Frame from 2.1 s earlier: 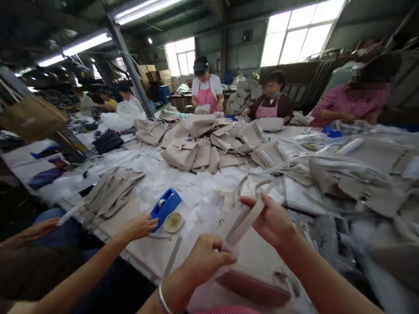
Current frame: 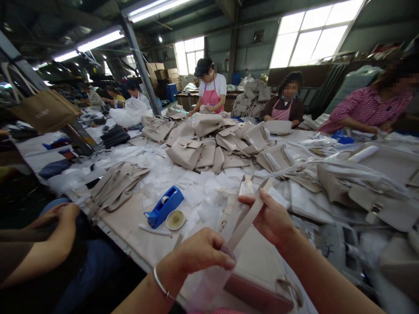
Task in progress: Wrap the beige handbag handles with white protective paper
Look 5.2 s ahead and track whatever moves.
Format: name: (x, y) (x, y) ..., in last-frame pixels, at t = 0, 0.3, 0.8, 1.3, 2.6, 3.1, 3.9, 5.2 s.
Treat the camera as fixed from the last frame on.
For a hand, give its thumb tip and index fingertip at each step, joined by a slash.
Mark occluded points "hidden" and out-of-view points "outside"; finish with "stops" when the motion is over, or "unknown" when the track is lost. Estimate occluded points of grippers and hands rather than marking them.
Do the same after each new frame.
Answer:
translucent white protective paper sleeve: (213, 279) (215, 280) (207, 272) (208, 274) (210, 275) (207, 277) (208, 272) (210, 274)
left hand: (232, 268)/(233, 263) (233, 273)/(234, 270) (230, 258)/(228, 256) (231, 259)/(230, 257) (223, 237)/(224, 250) (226, 247)/(222, 249) (226, 242)/(223, 244) (221, 246)/(221, 248)
right hand: (257, 191)/(242, 199) (259, 190)/(244, 196) (263, 186)/(247, 192) (260, 189)/(243, 196) (264, 189)/(249, 192) (262, 187)/(247, 192) (264, 187)/(249, 191) (269, 185)/(251, 192)

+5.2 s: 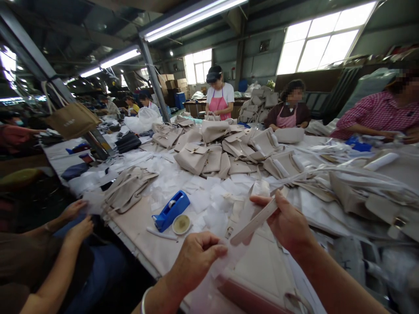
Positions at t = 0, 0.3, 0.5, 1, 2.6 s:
beige handbag with long handles: (257, 260) (256, 259) (257, 259) (253, 263) (245, 265)
translucent white protective paper sleeve: (215, 277) (214, 277) (217, 274) (221, 271) (216, 274)
left hand: (226, 250)/(226, 253) (224, 247)/(225, 251) (227, 250)/(229, 253) (231, 245)/(233, 252) (218, 257)/(222, 267)
right hand: (274, 192)/(256, 198) (273, 193)/(254, 199) (272, 191)/(252, 198) (245, 220)/(229, 221) (236, 214)/(228, 214)

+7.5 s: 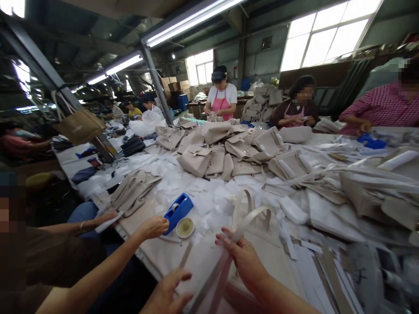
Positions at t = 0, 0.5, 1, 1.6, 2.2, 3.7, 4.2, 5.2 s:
beige handbag with long handles: (252, 262) (254, 257) (255, 251) (259, 248) (260, 243) (262, 254) (264, 254) (264, 259)
translucent white protective paper sleeve: (208, 275) (225, 273) (225, 264) (228, 254) (236, 246) (241, 254) (246, 248) (247, 243)
right hand: (226, 239)/(222, 230) (252, 219)/(243, 213) (242, 223)/(233, 224) (249, 217)/(235, 220) (257, 210)/(247, 211) (256, 234)/(257, 235) (268, 234)/(266, 234) (272, 223)/(268, 225)

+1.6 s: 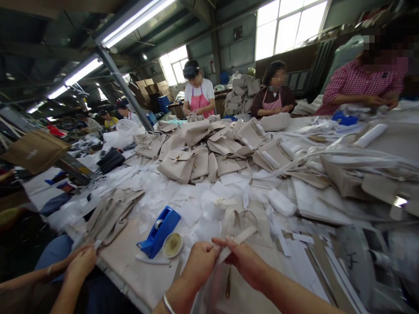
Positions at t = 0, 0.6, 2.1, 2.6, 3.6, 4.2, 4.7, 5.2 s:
beige handbag with long handles: (244, 266) (246, 256) (249, 269) (251, 269) (255, 268) (253, 272) (255, 274) (254, 297)
translucent white protective paper sleeve: (208, 283) (220, 267) (226, 275) (231, 266) (236, 253) (234, 253) (236, 250) (227, 282)
left hand: (219, 246)/(213, 261) (230, 236)/(223, 248) (235, 238)/(237, 237) (239, 238)/(241, 240) (241, 221)/(241, 222) (243, 221)/(239, 219) (232, 266)/(222, 271) (244, 235)/(241, 242)
right hand: (229, 231)/(216, 236) (241, 216)/(230, 220) (241, 246)/(242, 246) (254, 242)/(252, 243) (260, 224)/(256, 227) (258, 224)/(255, 225) (257, 227)/(257, 228) (227, 275)/(227, 283)

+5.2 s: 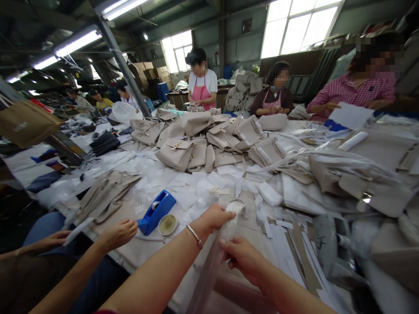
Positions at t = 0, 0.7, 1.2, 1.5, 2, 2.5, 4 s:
beige handbag with long handles: (241, 260) (230, 257) (233, 261) (230, 261) (232, 258) (232, 261) (227, 255)
translucent white protective paper sleeve: (219, 249) (216, 244) (220, 250) (216, 246) (216, 232) (214, 231) (219, 209)
left hand: (236, 214)/(233, 220) (212, 258)/(210, 264) (216, 255)/(215, 266) (215, 275)/(221, 288) (215, 264)/(218, 270) (206, 264)/(206, 261) (217, 237)/(219, 244)
right hand: (220, 242)/(219, 249) (216, 244)/(213, 237) (216, 238)/(213, 239) (219, 215)/(218, 219) (210, 237)/(209, 230) (215, 236)/(209, 228) (211, 210)/(210, 207)

